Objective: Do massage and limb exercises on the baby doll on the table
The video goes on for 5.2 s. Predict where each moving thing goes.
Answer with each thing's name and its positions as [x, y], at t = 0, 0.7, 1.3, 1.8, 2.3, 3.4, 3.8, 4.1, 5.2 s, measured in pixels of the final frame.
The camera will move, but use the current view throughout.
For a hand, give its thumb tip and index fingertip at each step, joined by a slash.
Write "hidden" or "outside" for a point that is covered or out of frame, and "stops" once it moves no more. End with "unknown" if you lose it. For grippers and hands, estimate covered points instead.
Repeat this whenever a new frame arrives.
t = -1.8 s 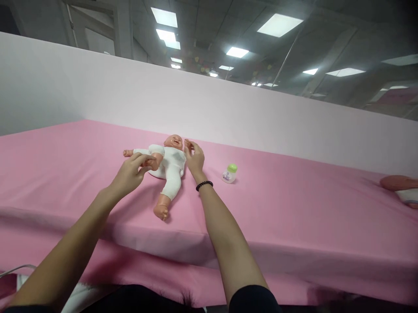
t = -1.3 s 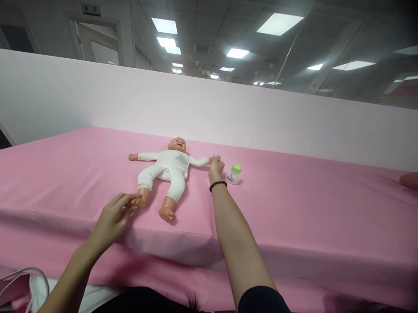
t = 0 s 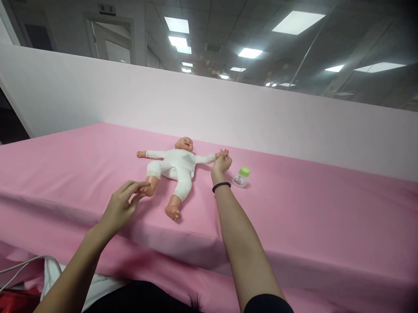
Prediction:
left hand: [142, 191]/[149, 186] [154, 170]/[159, 168] [146, 191]/[152, 189] [146, 150]/[141, 152] [165, 147]/[165, 143] [171, 155]/[174, 149] [153, 147]/[149, 144] [154, 146]/[148, 145] [157, 147]/[154, 143]
right hand: [223, 154]/[222, 151] [200, 148]/[199, 143] [220, 162]/[223, 160] [164, 220]/[175, 210] [186, 167]/[186, 160] [183, 171]/[177, 163] [186, 191]/[184, 182] [189, 210]/[186, 203] [195, 198]/[186, 188]

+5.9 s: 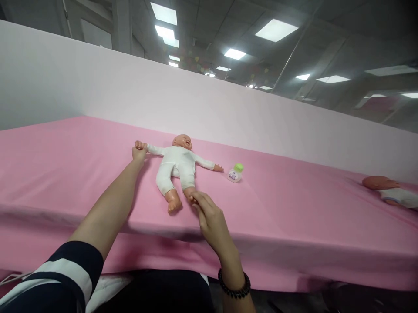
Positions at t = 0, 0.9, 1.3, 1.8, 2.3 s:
left hand: [148, 147]/[144, 145] [154, 144]/[151, 141] [161, 147]/[161, 142] [159, 147]/[159, 141] [155, 144]/[155, 140]
right hand: [199, 205]/[185, 194] [198, 203]/[190, 196] [200, 188]/[191, 179] [194, 190]/[190, 182] [200, 189]/[193, 182]

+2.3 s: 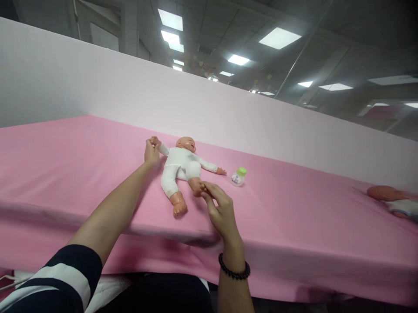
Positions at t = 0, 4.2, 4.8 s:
baby doll in white bodysuit: [182, 162] [187, 174] [183, 174]
right hand: [204, 191]/[197, 184] [181, 150]/[202, 147] unknown

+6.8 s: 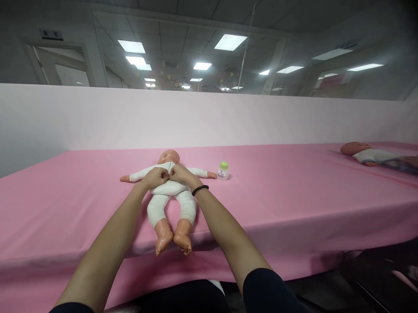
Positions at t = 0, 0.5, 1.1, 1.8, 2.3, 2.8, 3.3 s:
left hand: [168, 178]/[167, 180] [170, 181]/[164, 182] [169, 189]/[166, 187] [171, 192]/[165, 188] [170, 185]/[168, 185] [169, 176]/[168, 177] [167, 170]/[166, 169]
right hand: [173, 178]/[174, 178] [174, 181]/[174, 180] [175, 187]/[172, 187] [175, 190]/[172, 189] [174, 185]/[173, 186] [175, 177]/[173, 178] [174, 171]/[174, 171]

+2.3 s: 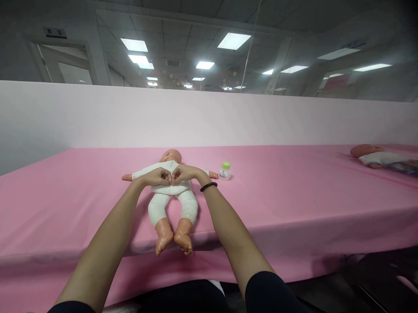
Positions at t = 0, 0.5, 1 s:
left hand: [171, 184]/[169, 184] [170, 175]/[169, 176] [169, 169]/[168, 168]
right hand: [176, 185]/[175, 185] [176, 176]/[174, 177] [175, 170]/[175, 171]

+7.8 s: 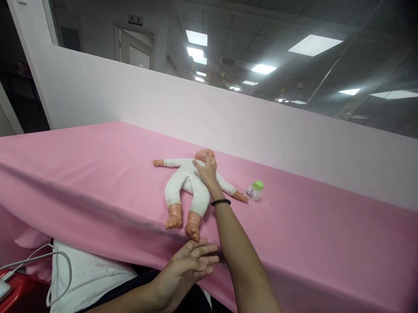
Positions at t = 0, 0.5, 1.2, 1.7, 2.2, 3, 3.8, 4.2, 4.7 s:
baby doll in white bodysuit: [193, 175] [193, 173] [196, 171] [195, 172] [199, 168] [193, 180] stops
left hand: [207, 269]/[209, 243] [210, 267]/[211, 241] [211, 259]/[211, 251] [220, 277]/[224, 283] [205, 141]/[199, 136] [201, 147]/[200, 146] stops
right hand: [194, 162]/[198, 158] [187, 171]/[190, 163] [211, 166]/[208, 167] [206, 165]/[206, 167] unknown

